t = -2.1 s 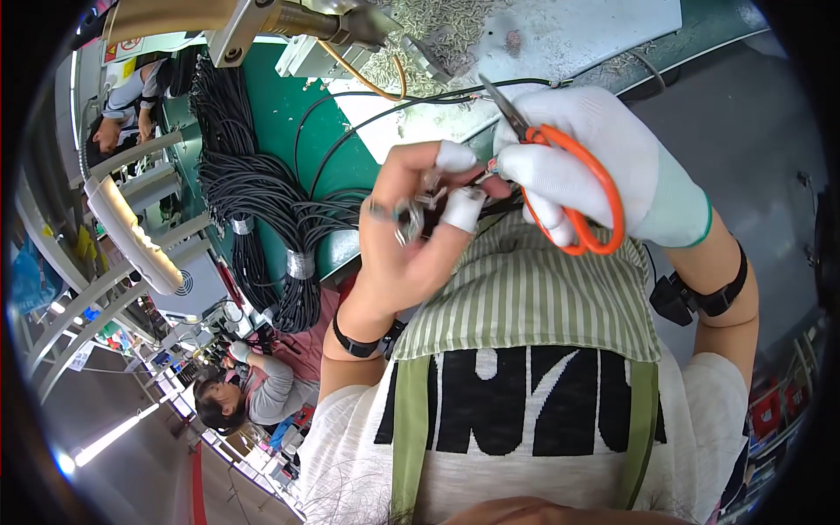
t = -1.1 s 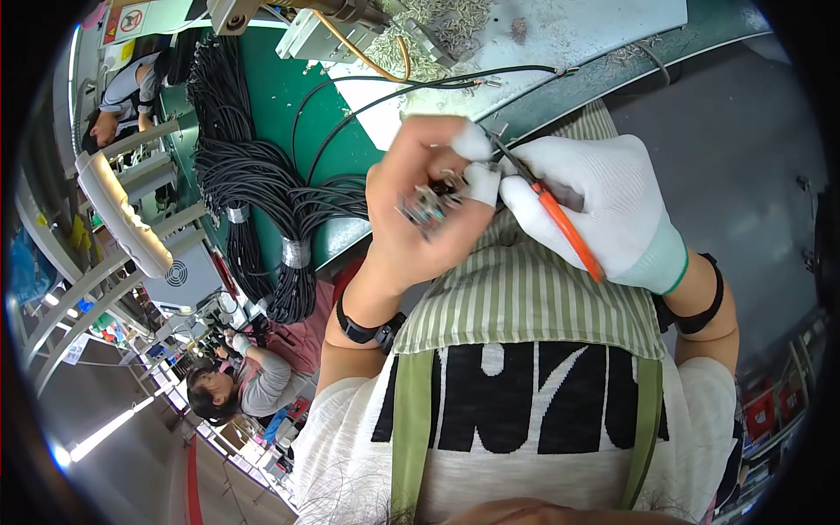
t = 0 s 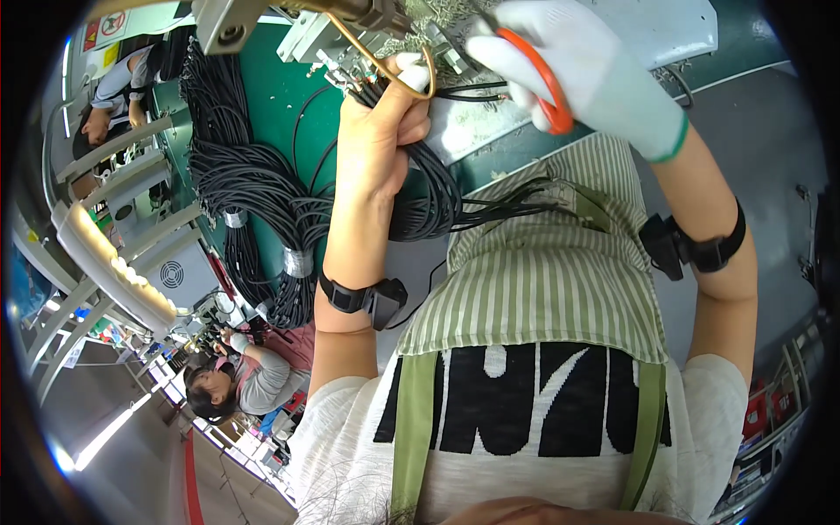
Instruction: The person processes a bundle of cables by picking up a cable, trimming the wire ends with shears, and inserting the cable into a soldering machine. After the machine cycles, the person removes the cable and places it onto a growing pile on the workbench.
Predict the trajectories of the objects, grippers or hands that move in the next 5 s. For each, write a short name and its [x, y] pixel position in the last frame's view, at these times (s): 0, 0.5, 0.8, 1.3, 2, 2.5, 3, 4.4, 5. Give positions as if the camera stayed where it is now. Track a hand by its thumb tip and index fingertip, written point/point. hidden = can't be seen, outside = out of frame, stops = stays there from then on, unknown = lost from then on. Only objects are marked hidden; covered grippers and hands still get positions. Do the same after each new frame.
orange-handled shears: [514, 46] [492, 23] [444, 22] [488, 50] [525, 189] [582, 174] [580, 227] [545, 228] [531, 206]
bunch of black cables with metal connectors: [381, 102] [379, 89] [362, 114] [407, 152] [452, 215] [465, 242] [493, 296] [430, 207] [422, 178]
left hand: [414, 72]/[412, 74] [426, 76]/[419, 90] [393, 87]/[386, 84] [421, 111]/[419, 103] [481, 224]/[496, 203] [498, 206]/[495, 171] [508, 262]/[524, 250] [496, 185]/[468, 163] [487, 168]/[473, 149]
right hand: [497, 57]/[510, 66] [462, 47]/[478, 51] [413, 52]/[445, 67] [456, 72]/[492, 94] [519, 161]/[537, 145] [541, 181]/[561, 214] [551, 249]/[562, 257] [530, 208]/[538, 192] [518, 186]/[528, 172]

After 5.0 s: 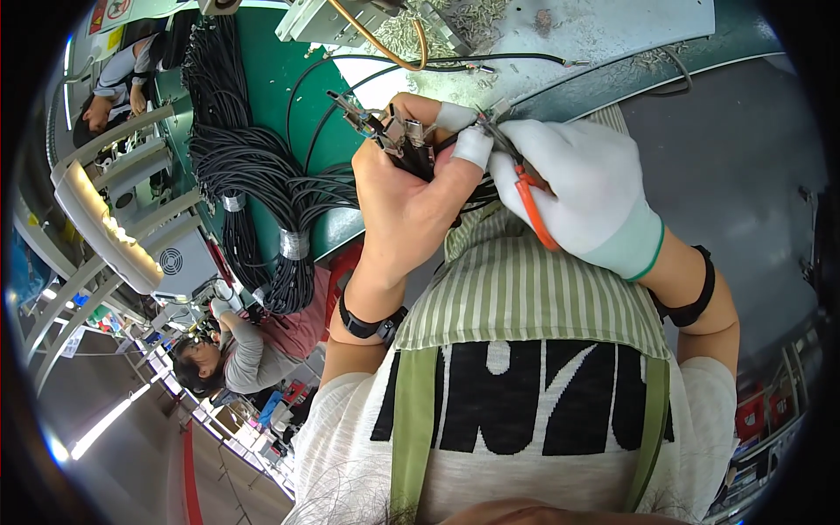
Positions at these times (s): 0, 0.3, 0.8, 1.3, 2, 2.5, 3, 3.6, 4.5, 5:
orange-handled shears: [522, 180] [570, 134] [487, 7] [485, 8] [486, 24] [648, 108] [587, 213] [658, 292] [649, 284] [572, 184]
bunch of black cables with metal connectors: [411, 151] [372, 132] [381, 78] [382, 78] [384, 91] [340, 159] [495, 189] [551, 261] [586, 295] [446, 230]
left hand: [477, 140]/[462, 122] [425, 112]/[420, 108] [428, 53]/[422, 64] [433, 60]/[425, 61] [441, 62]/[424, 58] [378, 123]/[394, 133] [515, 196]/[511, 146] [553, 292]/[578, 256] [586, 295]/[607, 282] [502, 226]/[484, 179]
right hand: [509, 159]/[518, 146] [532, 127]/[548, 143] [463, 35]/[490, 44] [458, 27]/[478, 41] [478, 70]/[473, 58] [627, 89]/[635, 81] [553, 198]/[559, 175] [618, 271]/[629, 241] [622, 250]/[623, 260] [536, 200]/[545, 199]

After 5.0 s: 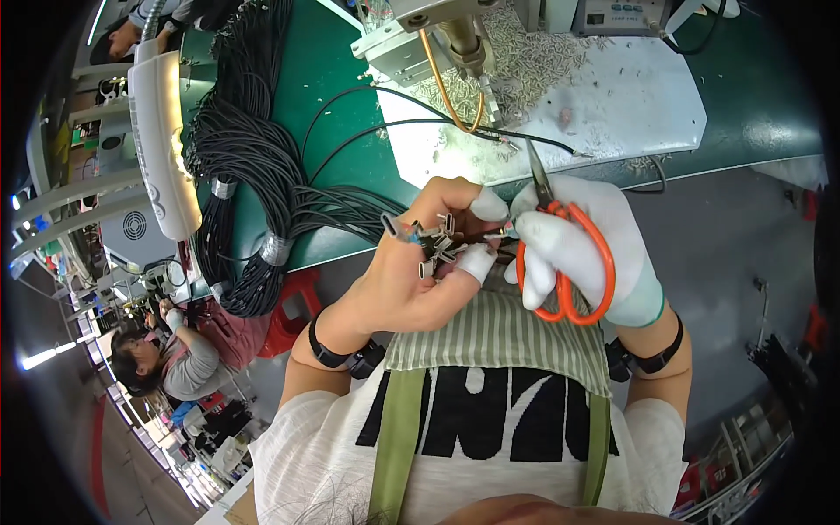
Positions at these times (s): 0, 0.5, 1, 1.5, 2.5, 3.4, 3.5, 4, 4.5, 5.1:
orange-handled shears: [558, 223] [531, 249] [552, 264] [529, 248] [536, 83] [527, 87] [524, 87] [619, 188] [612, 265] [620, 246]
bunch of black cables with metal connectors: [444, 244] [424, 217] [433, 239] [428, 222] [422, 108] [428, 148] [429, 145] [392, 174] [544, 258] [546, 269]
left hand: [493, 250]/[486, 208] [480, 227]/[465, 206] [497, 223]/[480, 200] [485, 216]/[476, 196] [467, 107]/[462, 110] [464, 114]/[450, 100] [469, 115]/[459, 106] [425, 154]/[441, 156] [559, 282]/[562, 257] [564, 275]/[574, 228]
right hand: [527, 231]/[533, 233] [541, 240]/[537, 199] [530, 264]/[533, 244] [519, 217]/[541, 213] [505, 87]/[523, 108] [501, 95]/[511, 117] [496, 99]/[509, 114] [599, 150]/[600, 161] [578, 247]/[581, 232] [597, 246]/[602, 247]

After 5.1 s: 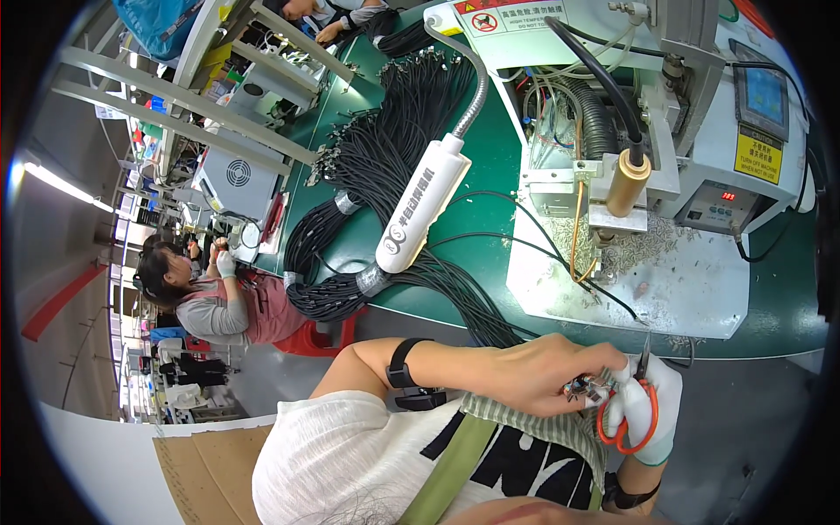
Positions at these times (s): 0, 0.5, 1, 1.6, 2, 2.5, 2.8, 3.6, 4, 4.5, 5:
orange-handled shears: [637, 391] [624, 374] [593, 383] [583, 373] [578, 379] [588, 368] [633, 271] [628, 255] stops
bunch of black cables with metal connectors: [581, 387] [559, 348] [559, 338] [537, 326] [533, 334] [536, 306] [558, 244] [555, 252] [553, 244] [556, 236] [554, 243]
left hand: [592, 395]/[613, 367] [582, 362]/[593, 348] [574, 358]/[581, 353] [569, 335]/[572, 321] [565, 340]/[567, 325] [565, 318]/[564, 308] [583, 247]/[580, 246] [582, 254]/[580, 247] [583, 253]/[579, 246] [581, 247]/[578, 238] [581, 256]/[586, 240]
right hand: [621, 385]/[625, 387] [618, 359]/[616, 370] [588, 370]/[601, 361] [589, 366]/[598, 357] [571, 365]/[581, 358] [580, 354]/[581, 352] [620, 264]/[621, 273] [610, 249]/[610, 272] [609, 250]/[610, 275] [606, 242]/[610, 264] [609, 250]/[608, 270]

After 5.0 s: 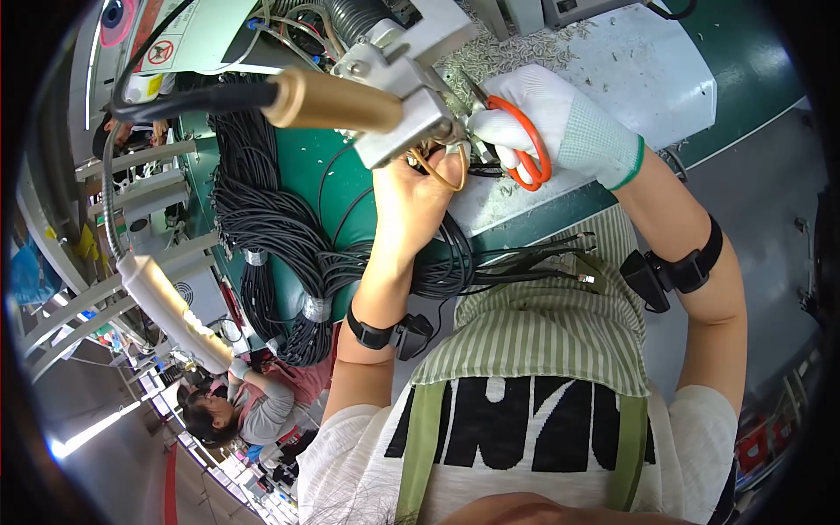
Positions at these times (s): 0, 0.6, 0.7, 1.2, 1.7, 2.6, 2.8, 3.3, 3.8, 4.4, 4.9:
orange-handled shears: [501, 110] [502, 107] [504, 109] [586, 327] [587, 384] [574, 385] [576, 382] [578, 379] [625, 292] [604, 296] [608, 321]
bunch of black cables with metal connectors: [420, 165] [416, 159] [415, 159] [446, 293] [463, 353] [459, 344] [464, 349] [460, 342] [489, 315] [523, 305] [534, 296]
left hand: [460, 153]/[453, 131] [455, 150]/[452, 142] [455, 154]/[452, 146] [490, 290]/[485, 271] [505, 348]/[501, 339] [494, 339]/[491, 329] [497, 348]/[495, 337] [497, 344]/[494, 331] [514, 316]/[517, 283] [540, 323]/[541, 285] [559, 313]/[566, 283]
right hand: [475, 127]/[499, 146] [473, 122]/[499, 146] [473, 124]/[503, 146] [561, 344]/[569, 346] [566, 408]/[598, 379] [539, 400]/[587, 406] [543, 396]/[591, 391] [548, 390]/[563, 395] [611, 288]/[613, 278] [577, 286]/[581, 278] [586, 295]/[592, 288]

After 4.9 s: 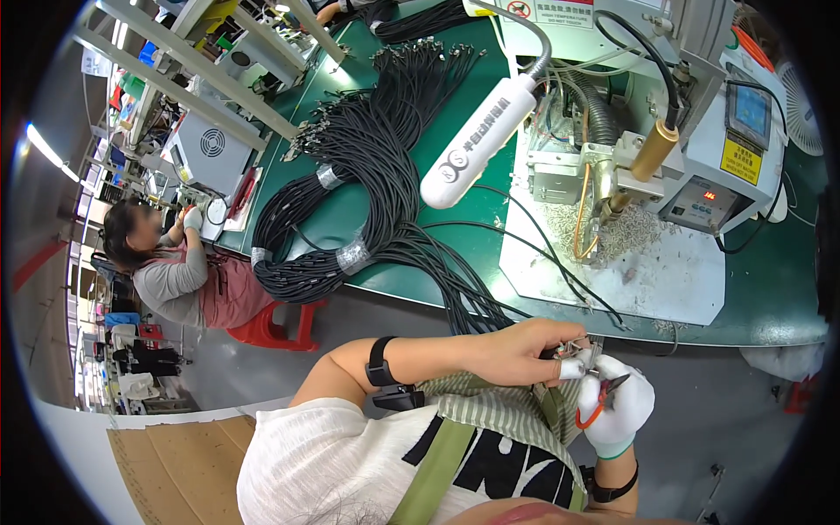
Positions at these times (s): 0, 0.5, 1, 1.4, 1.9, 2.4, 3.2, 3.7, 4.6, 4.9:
orange-handled shears: [601, 394] [612, 342] [610, 351] [601, 346] [569, 369] [560, 354] [622, 237] [612, 236] [617, 237] [623, 290]
bunch of black cables with metal connectors: [558, 354] [560, 340] [551, 342] [537, 319] [533, 334] [525, 306] [546, 220] [544, 225] [550, 219] [539, 273]
left hand: [567, 375]/[579, 360] [554, 351]/[583, 319] [547, 349]/[572, 327] [556, 334]/[554, 311] [558, 332]/[562, 319] [552, 321]/[554, 303] [572, 229]/[568, 231] [570, 239]/[566, 240] [564, 234]/[565, 227] [549, 280]/[556, 275]
right hand: [596, 369]/[604, 366] [606, 327]/[591, 344] [601, 334]/[589, 350] [592, 330]/[591, 333] [556, 359]/[567, 352] [564, 337]/[572, 330] [601, 241]/[605, 257] [590, 244]/[595, 241] [600, 238]/[599, 250] [607, 286]/[603, 298]

